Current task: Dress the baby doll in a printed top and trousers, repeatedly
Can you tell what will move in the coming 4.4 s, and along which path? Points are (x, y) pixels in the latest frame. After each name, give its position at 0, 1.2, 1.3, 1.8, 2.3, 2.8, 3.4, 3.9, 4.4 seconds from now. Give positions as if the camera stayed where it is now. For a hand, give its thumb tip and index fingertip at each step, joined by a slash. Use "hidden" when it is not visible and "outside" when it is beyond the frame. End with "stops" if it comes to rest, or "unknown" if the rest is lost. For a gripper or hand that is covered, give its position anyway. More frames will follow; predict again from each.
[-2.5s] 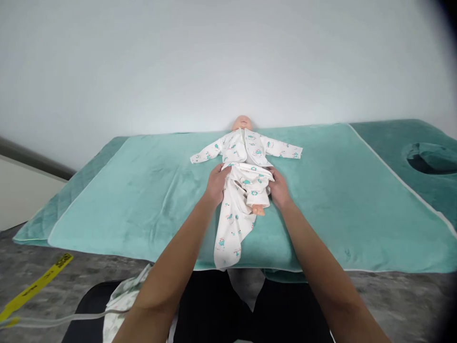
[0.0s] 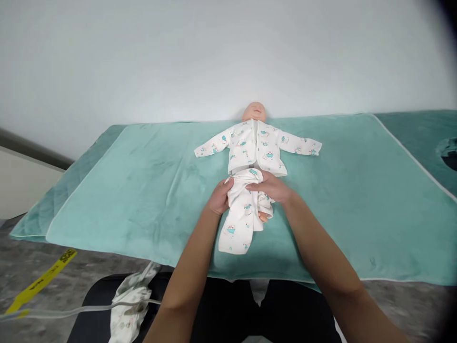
white printed baby trousers: (243, 206) (242, 216) (243, 216) (248, 210) (239, 206) (239, 210) (249, 226) (249, 212) (248, 199)
left hand: (236, 179)/(243, 180) (241, 208)/(241, 190) (241, 205)/(240, 190) (241, 208)/(243, 193) (232, 200)/(238, 188) (231, 196)/(234, 188) (238, 224)/(240, 218) (235, 202)/(235, 204) (233, 166)/(231, 167)
right hand: (247, 187)/(242, 181) (242, 215)/(238, 204) (246, 218)/(239, 205) (240, 194)/(240, 190) (240, 194)/(237, 190) (243, 213)/(242, 206) (244, 211)/(249, 206) (247, 203)/(250, 197) (262, 174)/(265, 171)

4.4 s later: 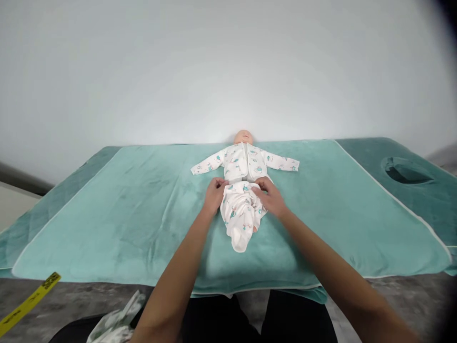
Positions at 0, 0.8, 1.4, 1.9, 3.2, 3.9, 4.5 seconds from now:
white printed baby trousers: (242, 210) (242, 210) (245, 214) (245, 220) (240, 203) (239, 196) (237, 193)
left hand: (228, 181)/(226, 182) (224, 188)/(222, 189) (227, 200)/(229, 203) (229, 214)/(228, 212) (227, 184)/(229, 183) (222, 167)/(217, 171) (227, 166)/(226, 167)
right hand: (254, 186)/(256, 184) (272, 181)/(273, 179) (260, 192)/(259, 194) (261, 208)/(260, 204) (259, 176)/(258, 173) (260, 162)/(261, 164) (249, 164)/(251, 164)

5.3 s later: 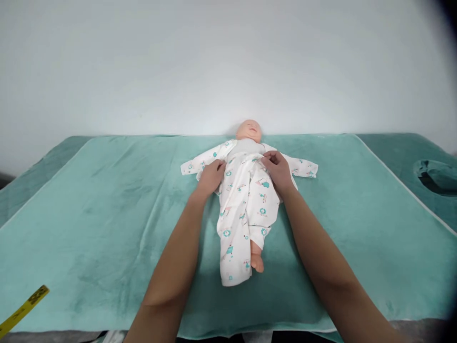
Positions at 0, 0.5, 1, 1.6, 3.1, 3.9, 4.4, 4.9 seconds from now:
left hand: (226, 166)/(226, 172) (225, 183)/(229, 177) (230, 174)/(225, 169) (226, 166)/(227, 167) (226, 156)/(223, 159) (230, 177)/(231, 170) unknown
right hand: (265, 156)/(265, 159) (267, 174)/(272, 178) (269, 172)/(274, 167) (268, 164)/(269, 168) (264, 154)/(267, 160) (265, 172)/(269, 170) (264, 166)/(266, 165) (267, 164)/(268, 163)

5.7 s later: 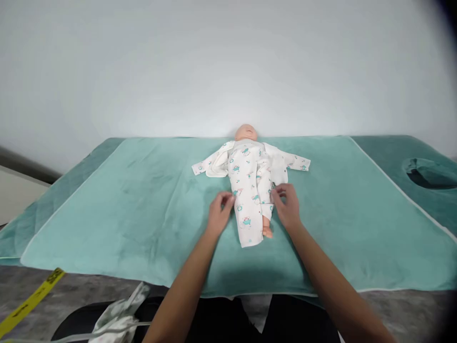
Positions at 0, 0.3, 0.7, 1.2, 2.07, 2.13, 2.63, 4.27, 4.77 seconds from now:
white printed baby trousers: (249, 189) (251, 190) (254, 193) (255, 197) (246, 190) (249, 193) stops
left hand: (233, 200)/(233, 197) (252, 244)/(251, 223) (238, 241)/(244, 227) (264, 250)/(265, 255) (236, 178)/(239, 175) (236, 179)/(240, 177) (238, 182)/(239, 182) (212, 176)/(210, 174) (211, 177)/(211, 177)
right hand: (272, 195)/(273, 191) (271, 223)/(270, 219) (282, 245)/(282, 246) (288, 250)/(288, 252) (255, 183)/(251, 174) (257, 181)/(253, 172) (255, 190)/(253, 185) unknown

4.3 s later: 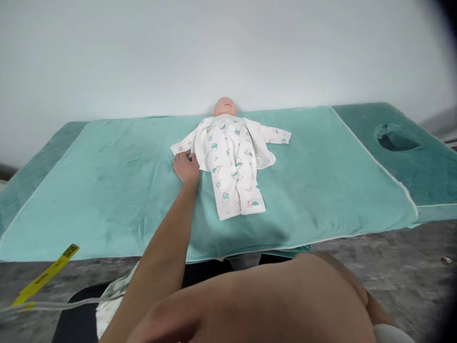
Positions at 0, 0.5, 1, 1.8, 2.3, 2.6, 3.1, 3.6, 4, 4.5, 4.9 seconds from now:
left hand: (194, 157)/(192, 156) (194, 158)/(194, 159) (190, 157)/(191, 158) (192, 157)/(186, 152) (191, 150)/(189, 151) (190, 150)/(187, 147) (190, 149)/(188, 145) (192, 137)/(194, 138) (216, 128)/(213, 126) (212, 125)/(214, 127) (223, 115)/(225, 117)

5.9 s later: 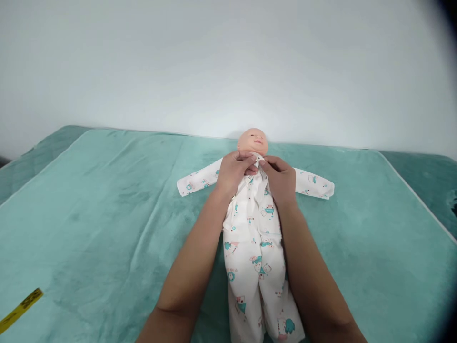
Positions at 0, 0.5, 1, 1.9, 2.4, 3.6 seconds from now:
left hand: (258, 157)/(255, 159) (260, 156)/(257, 162) (254, 158)/(252, 153) (264, 173)/(260, 176) (271, 171)/(264, 176) (259, 180)/(265, 171)
right hand: (263, 162)/(261, 161) (258, 164)/(251, 166) (257, 164)/(260, 159) (266, 177)/(266, 179) (273, 174)/(269, 180) (262, 183)/(267, 177)

